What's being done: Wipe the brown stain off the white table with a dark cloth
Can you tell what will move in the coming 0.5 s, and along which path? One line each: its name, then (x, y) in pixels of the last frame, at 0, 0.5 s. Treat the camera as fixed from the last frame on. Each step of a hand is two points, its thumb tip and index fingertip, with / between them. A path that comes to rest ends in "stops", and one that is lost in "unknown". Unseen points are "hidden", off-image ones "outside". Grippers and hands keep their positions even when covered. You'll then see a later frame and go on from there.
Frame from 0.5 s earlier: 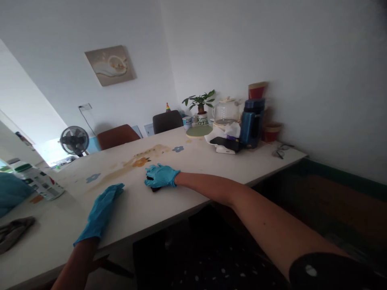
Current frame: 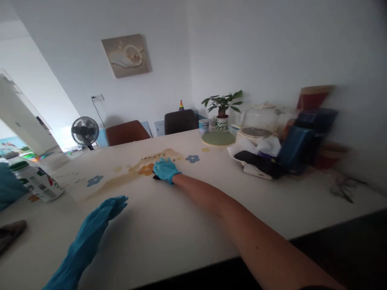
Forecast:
small dark wiping cloth: (157, 177) (160, 162)
right hand: (154, 173)/(155, 174) (158, 160)/(158, 161)

